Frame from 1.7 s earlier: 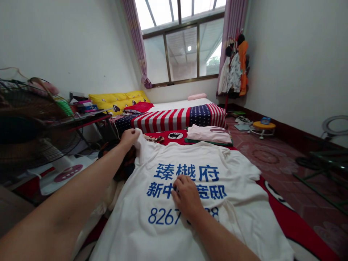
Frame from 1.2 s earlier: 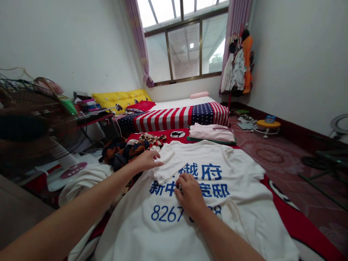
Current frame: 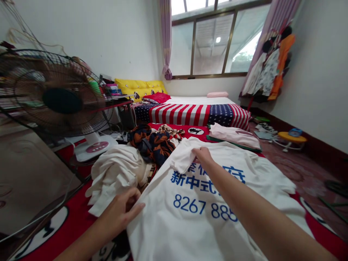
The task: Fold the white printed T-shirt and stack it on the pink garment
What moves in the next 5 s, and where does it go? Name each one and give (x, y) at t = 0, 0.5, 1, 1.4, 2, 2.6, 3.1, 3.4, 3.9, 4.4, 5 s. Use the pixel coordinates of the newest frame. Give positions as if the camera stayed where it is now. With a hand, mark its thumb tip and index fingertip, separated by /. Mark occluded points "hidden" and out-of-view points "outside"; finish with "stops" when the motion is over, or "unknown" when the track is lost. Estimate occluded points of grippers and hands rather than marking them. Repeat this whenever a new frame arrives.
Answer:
white T-shirt with blue print: (209, 199) (211, 201) (227, 198) (225, 198) (226, 191) (219, 183) (229, 191) (229, 199) (229, 204) (230, 204) (219, 206)
left hand: (145, 205)/(141, 208) (163, 207)/(169, 202) (225, 244)/(220, 242) (204, 167)/(199, 155) (206, 167)/(201, 155) (205, 167)/(198, 154) (205, 167)/(196, 155) (204, 167)/(196, 156) (203, 167)/(197, 157) (203, 167)/(199, 157) (204, 163)/(202, 155)
right hand: (191, 153)/(192, 153) (199, 129)/(198, 126) (219, 154)/(219, 153) (224, 153)/(223, 149) (211, 143)/(209, 141) (190, 137)/(190, 138) (204, 149)/(202, 143) (208, 165)/(208, 155) (276, 173)/(278, 169) (298, 171)/(296, 173) (264, 200)/(262, 201)

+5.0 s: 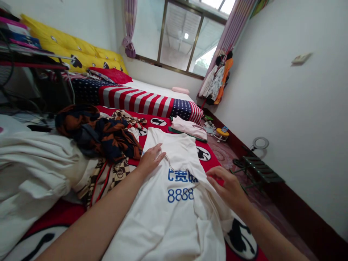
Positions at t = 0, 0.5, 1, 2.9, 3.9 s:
white T-shirt with blue print: (175, 190) (178, 192) (177, 191) (165, 182) (171, 174)
left hand: (165, 152)/(163, 144) (172, 169)/(171, 154) (171, 167)/(175, 162) (164, 142)/(163, 138) (161, 142)/(161, 130)
right hand: (208, 178)/(206, 178) (224, 224)/(222, 226) (228, 231)/(222, 214) unknown

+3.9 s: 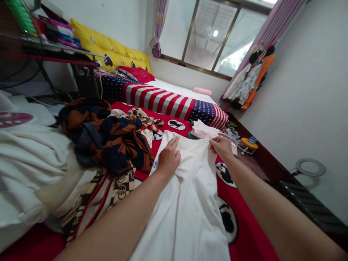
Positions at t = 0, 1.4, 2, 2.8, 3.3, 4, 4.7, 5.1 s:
white T-shirt with blue print: (185, 197) (180, 207) (184, 199) (180, 214) (178, 255) (178, 256) outside (206, 210)
left hand: (177, 153)/(178, 137) (174, 161)/(177, 143) (188, 168)/(180, 151) (188, 165)/(180, 150) (158, 197)/(159, 179) (130, 230)/(136, 222) outside (175, 197)/(171, 187)
right hand: (209, 143)/(208, 144) (192, 173)/(193, 166) (198, 165)/(205, 155) (200, 182)/(201, 168) outside outside unknown

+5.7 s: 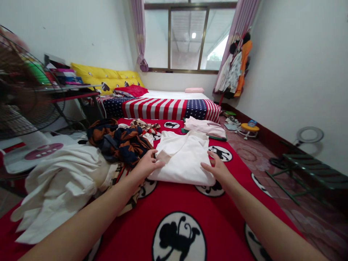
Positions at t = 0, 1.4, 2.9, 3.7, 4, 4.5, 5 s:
white T-shirt with blue print: (182, 158) (185, 179) (187, 181) (187, 182) (188, 182) (188, 181) (184, 179)
left hand: (167, 163)/(160, 152) (159, 144)/(164, 150) (180, 149)/(178, 144) (176, 142)/(175, 140) (184, 150)/(185, 150) (170, 185)/(176, 177) (164, 169)/(161, 163)
right hand: (201, 163)/(206, 152) (171, 162)/(171, 168) (194, 169)/(192, 154) (191, 144)/(190, 148) (192, 146)/(193, 149) (204, 135)/(205, 135) (202, 140)/(203, 134)

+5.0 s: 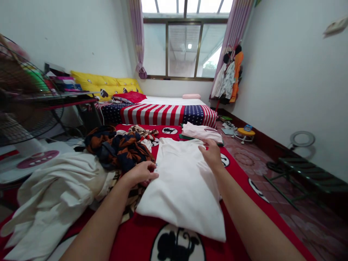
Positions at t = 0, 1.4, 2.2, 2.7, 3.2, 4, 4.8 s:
white T-shirt with blue print: (182, 184) (182, 182) (181, 184) (184, 184) (182, 170) (181, 176) (185, 191)
left hand: (162, 175)/(159, 168) (164, 163)/(159, 144) (164, 161)/(155, 148) (165, 158)/(165, 156) unknown
right hand: (199, 145)/(200, 139) (190, 201)/(181, 197) (205, 175)/(207, 160) (206, 166)/(202, 163) (202, 146)/(202, 144) (220, 206)/(215, 199) (211, 160)/(215, 152)

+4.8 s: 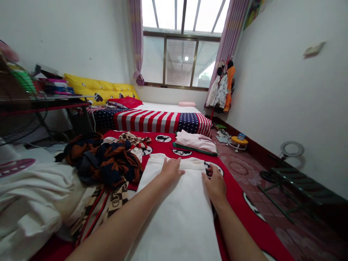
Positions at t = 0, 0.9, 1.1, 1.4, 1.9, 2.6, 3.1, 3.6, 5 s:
white T-shirt with blue print: (177, 209) (177, 203) (179, 201) (180, 202) (177, 202) (176, 202) (177, 202) (176, 204) (172, 216)
left hand: (184, 171)/(182, 159) (179, 171)/(182, 174) (180, 171)/(183, 175) (184, 170)/(186, 173) (185, 166)/(188, 165) (179, 162)/(182, 162) (175, 161)/(178, 157) (167, 163)/(171, 163) (162, 181)/(164, 169)
right hand: (205, 173)/(209, 164) (202, 153)/(200, 162) (195, 155)/(198, 164) (194, 168)/(195, 168) (182, 164)/(185, 169) (191, 169)/(194, 168) (194, 161)/(197, 159) (194, 164)/(196, 163) (179, 175)/(181, 166)

